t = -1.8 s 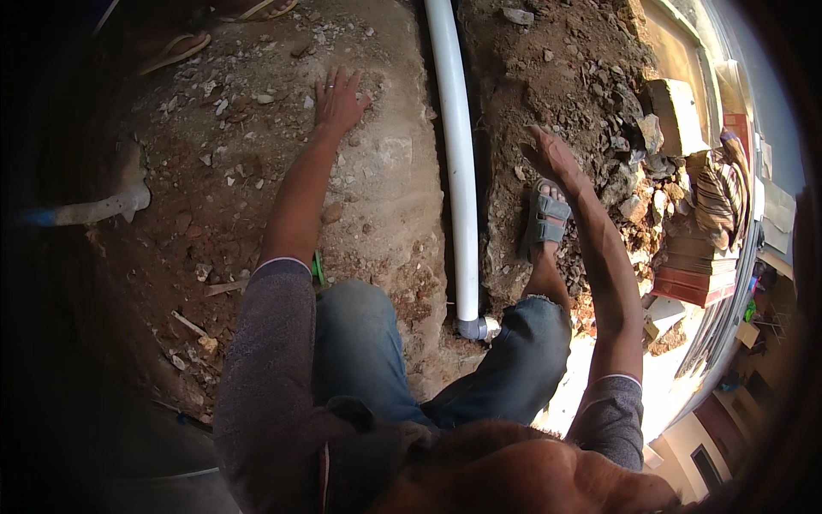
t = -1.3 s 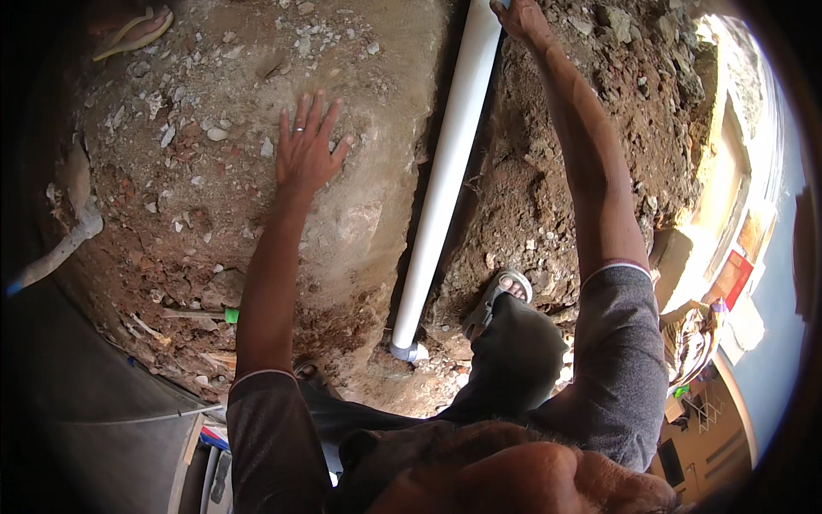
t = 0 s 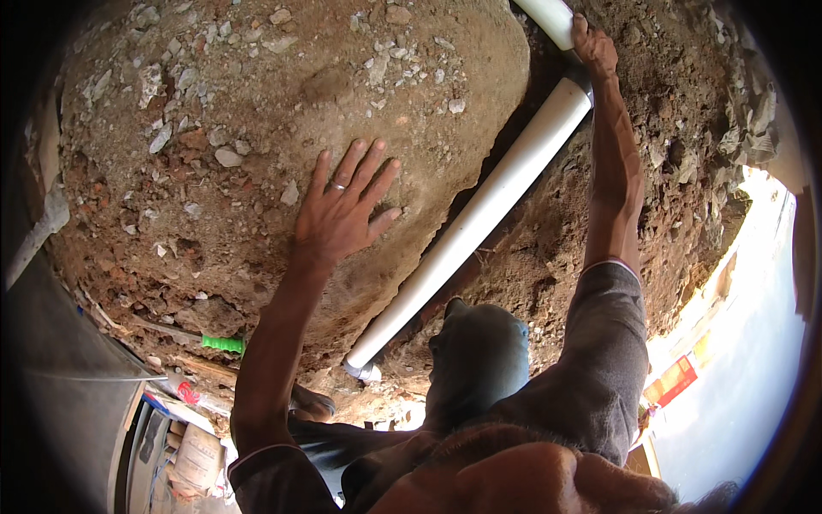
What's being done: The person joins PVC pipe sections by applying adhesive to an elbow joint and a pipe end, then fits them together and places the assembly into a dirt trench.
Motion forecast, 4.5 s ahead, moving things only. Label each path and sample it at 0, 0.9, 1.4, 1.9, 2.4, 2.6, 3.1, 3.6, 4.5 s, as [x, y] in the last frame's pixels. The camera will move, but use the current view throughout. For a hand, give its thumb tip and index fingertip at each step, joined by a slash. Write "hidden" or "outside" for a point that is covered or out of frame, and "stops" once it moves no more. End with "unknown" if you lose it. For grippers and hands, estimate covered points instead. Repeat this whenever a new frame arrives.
white PVC pipe with grey elbows: [482, 212] [497, 219] [497, 219] [490, 223] [478, 228] [478, 232] [484, 225] stops
left hand: [390, 211]/[391, 162] [404, 206]/[406, 156] [399, 198]/[403, 150] [401, 200]/[403, 152] [406, 198]/[407, 148] unknown
right hand: [572, 14]/[582, 27] [541, 81]/[548, 87] [550, 67]/[551, 71] [548, 159]/[534, 134] [569, 162]/[539, 128] [562, 152]/[543, 120] [582, 77]/[618, 93] [571, 57]/[578, 55] [682, 109]/[691, 99]

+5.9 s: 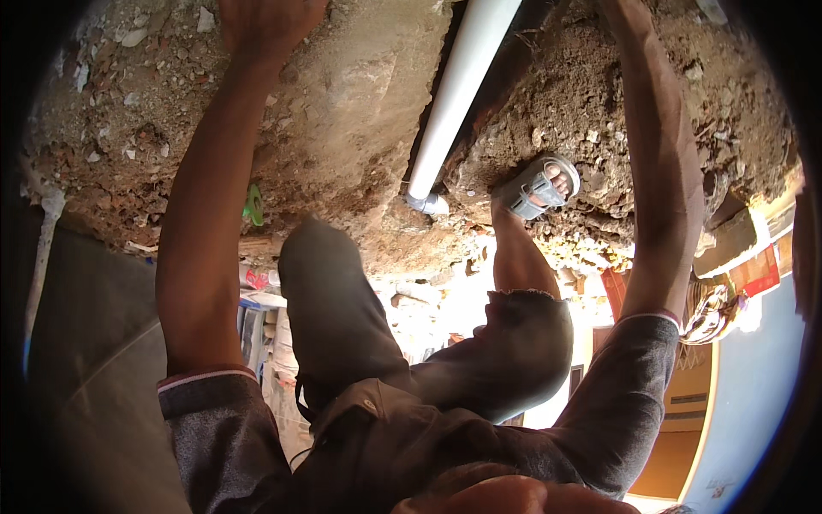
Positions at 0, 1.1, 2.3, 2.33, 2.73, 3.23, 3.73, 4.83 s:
white PVC pipe with grey elbows: [467, 71] [467, 71] [424, 46] [423, 46] [420, 47] [412, 55] [425, 50] [423, 32]
left hand: outside [352, 150]/[385, 130] [407, 166]/[434, 170] [406, 166]/[433, 168] [401, 168]/[424, 163] [399, 168]/[419, 169] [408, 172]/[419, 170] [406, 167]/[418, 166]
right hand: outside [373, 343]/[379, 340] [419, 190]/[419, 183] [419, 190]/[420, 184] [417, 192]/[417, 184] [411, 194]/[411, 185] [414, 197]/[417, 187] [414, 193]/[418, 182]

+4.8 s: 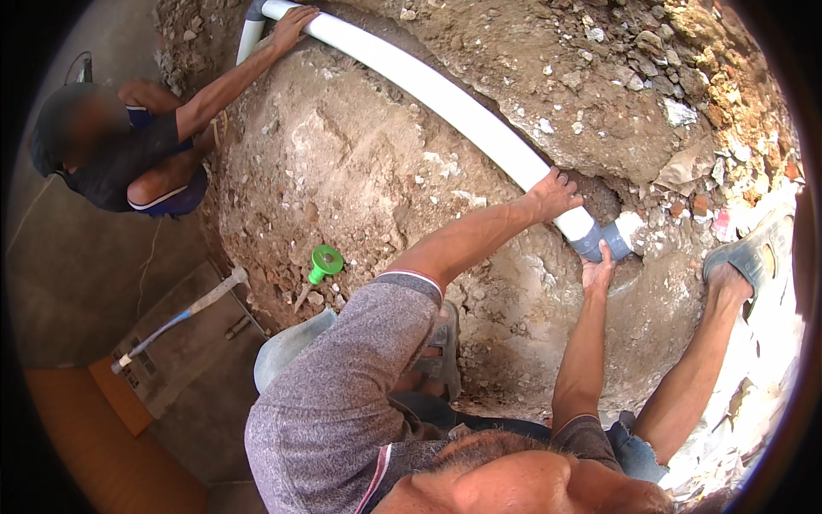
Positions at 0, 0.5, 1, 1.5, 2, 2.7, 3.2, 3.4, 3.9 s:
left hand: [555, 211]/[570, 201] [559, 208]/[571, 201] [557, 210]/[570, 202] [554, 209]/[569, 199] [546, 217]/[566, 202] [542, 216]/[564, 203] [537, 218]/[564, 203] stops

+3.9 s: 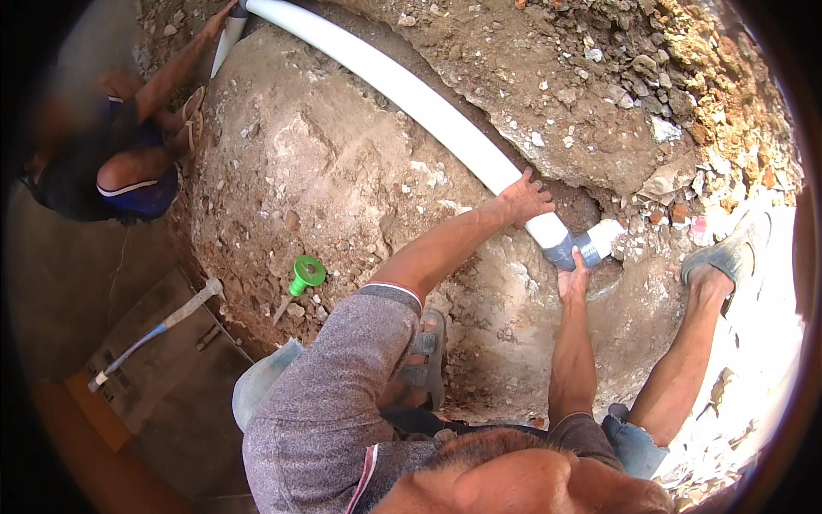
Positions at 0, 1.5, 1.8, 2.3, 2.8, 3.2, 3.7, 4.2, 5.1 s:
white PVC pipe with grey elbows: [421, 104] [428, 97] [434, 100] [450, 114] [454, 115] [436, 98] [440, 82] [452, 52] [452, 52]
long flat strip: hidden hidden hidden hidden hidden hidden hidden [543, 498] [575, 442]
left hand: [519, 221]/[545, 206] [521, 197]/[531, 183] [408, 85]/[371, 84] [400, 60]/[348, 67] [401, 61]/[349, 64] [393, 69]/[350, 62] [379, 189]/[381, 154] [312, 43]/[324, 26] [293, 26]/[310, 13]
right hand: [576, 248]/[584, 242] [582, 239]/[599, 236] [578, 245]/[593, 240] [605, 249]/[598, 243] [606, 250]/[600, 241] [601, 242]/[595, 241] [593, 227]/[583, 234] [627, 476]/[647, 468] [525, 431]/[534, 435]

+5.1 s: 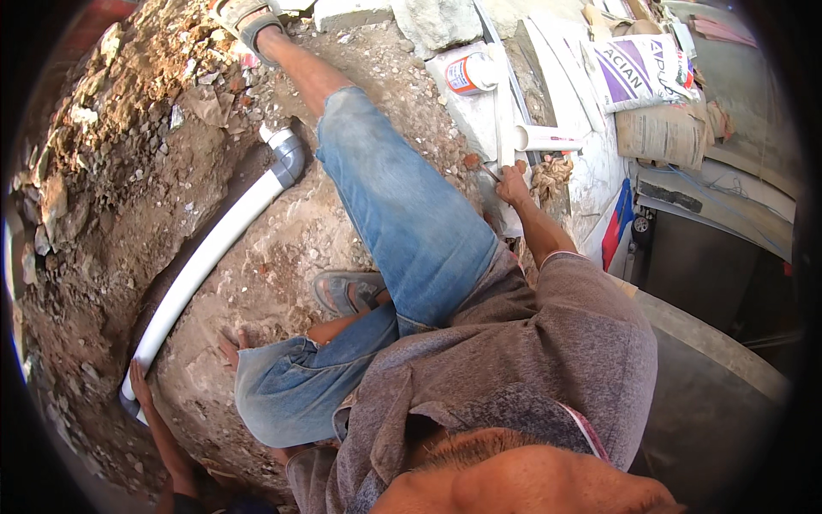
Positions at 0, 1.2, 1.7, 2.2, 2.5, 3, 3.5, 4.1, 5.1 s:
long flat strip: [505, 116] [63, 315] [132, 422] [130, 434] [137, 433] [132, 425] stops
left hand: [142, 371]/[135, 358] [217, 384]/[220, 401] [226, 380]/[224, 396] [220, 381]/[219, 397] stops
right hand: [502, 177]/[506, 165] [106, 139]/[74, 152] [105, 387]/[110, 397] [107, 420]/[116, 428] stops

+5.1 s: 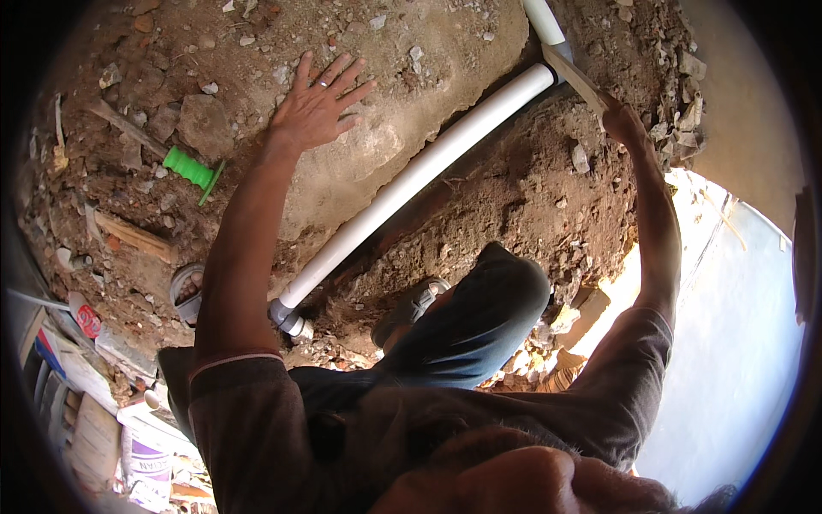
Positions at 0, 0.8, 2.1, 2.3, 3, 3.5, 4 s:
white PVC pipe with grey elbows: [411, 181] [411, 181] [411, 181] [411, 181] [383, 193] stops
long flat strip: [575, 80] [563, 65] [625, 272] [618, 266] [576, 270] stops
right hand: [606, 105]/[594, 82] [607, 104]/[596, 85] [598, 306]/[603, 307] [585, 294]/[604, 294] [343, 224]/[371, 227] stops

